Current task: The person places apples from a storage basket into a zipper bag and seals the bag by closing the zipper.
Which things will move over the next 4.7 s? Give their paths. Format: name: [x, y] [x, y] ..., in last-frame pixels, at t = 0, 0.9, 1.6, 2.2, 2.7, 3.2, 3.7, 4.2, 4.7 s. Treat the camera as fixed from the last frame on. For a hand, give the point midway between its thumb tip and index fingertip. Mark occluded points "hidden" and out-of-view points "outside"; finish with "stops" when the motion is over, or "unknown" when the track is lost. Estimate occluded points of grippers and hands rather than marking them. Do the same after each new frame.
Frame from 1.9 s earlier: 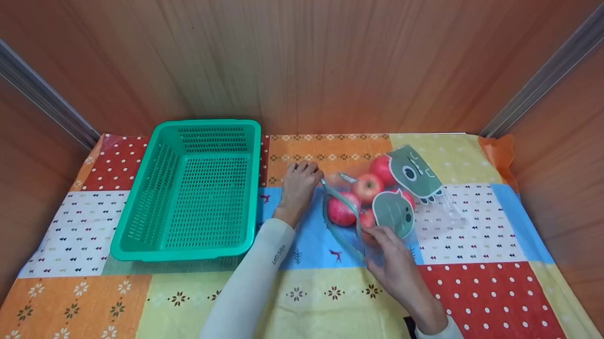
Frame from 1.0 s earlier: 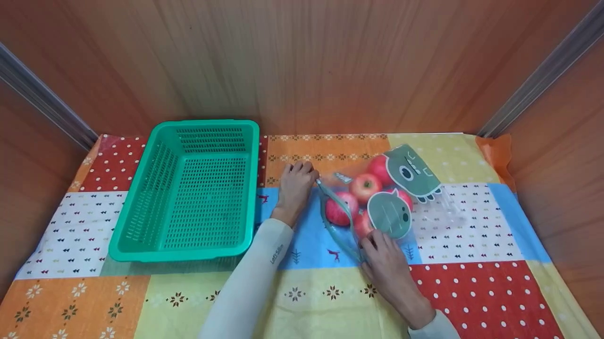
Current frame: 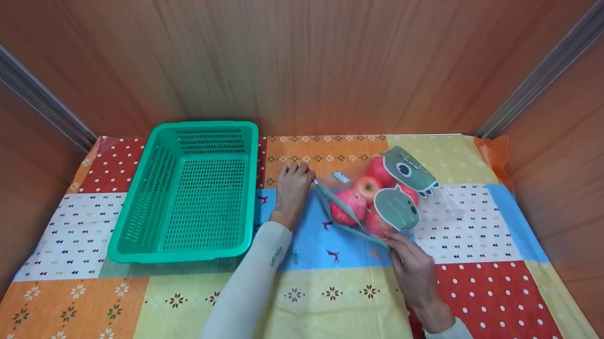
clear dinosaur-print zipper bag of apples: [384, 197] [386, 193] [391, 188] [401, 188] [405, 190] [408, 189] [404, 190] [397, 191] [388, 192]
left hand: [307, 175] [313, 173] [324, 167] [332, 161] [335, 161] [337, 157] [332, 151] [324, 149] [315, 147]
right hand: [381, 244] [403, 234] [443, 215] [467, 205] [485, 196] [499, 186] [503, 179] [501, 170] [490, 163]

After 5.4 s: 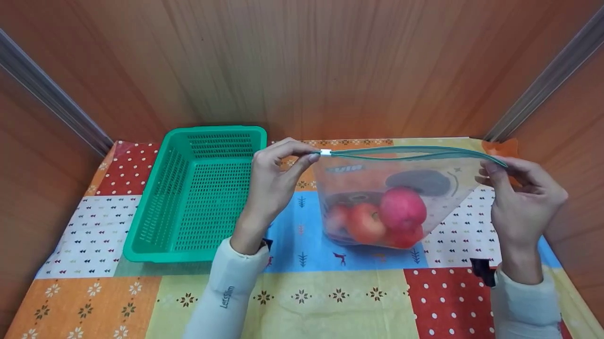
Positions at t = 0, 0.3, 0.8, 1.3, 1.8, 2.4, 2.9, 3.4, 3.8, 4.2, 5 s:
clear dinosaur-print zipper bag of apples: [389, 194] [389, 194] [387, 194] [386, 195] [386, 197] [374, 215] [410, 220] [410, 218] [411, 218] [414, 214] [377, 207]
right hand: [485, 159] [483, 158] [479, 156] [485, 157] [450, 161] [355, 174] [335, 166] [327, 160] [328, 157] [337, 155] [361, 155]

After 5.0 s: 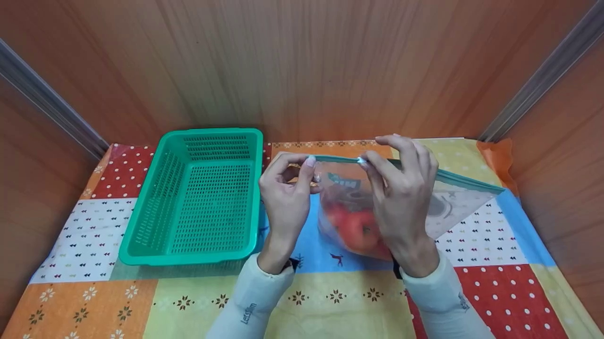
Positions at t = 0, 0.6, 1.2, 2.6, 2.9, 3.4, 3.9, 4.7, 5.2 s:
clear dinosaur-print zipper bag of apples: [373, 207] [378, 207] [379, 207] [377, 208] [377, 210] [378, 214] [377, 225] [366, 260] [359, 274]
left hand: [310, 160] [307, 161] [303, 162] [297, 164] [294, 166] [291, 171] [290, 182] [304, 227] [299, 251]
right hand: [356, 156] [374, 159] [403, 161] [457, 173] [465, 177] [466, 187] [464, 202] [433, 265] [421, 296]

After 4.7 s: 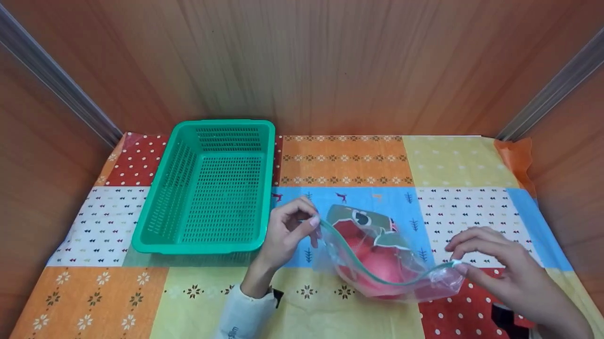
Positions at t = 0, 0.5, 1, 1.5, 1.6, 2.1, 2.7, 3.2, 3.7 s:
clear dinosaur-print zipper bag of apples: [377, 256] [370, 270] [359, 282] [359, 283] [359, 283] [355, 281] [358, 261] [363, 238] [364, 227]
left hand: [316, 221] [310, 245] [322, 220] [326, 213] [325, 214] [320, 212] [314, 187] [313, 170] [313, 162]
right hand: [447, 264] [434, 295] [417, 244] [404, 245] [402, 246] [405, 246] [407, 208] [403, 182] [399, 171]

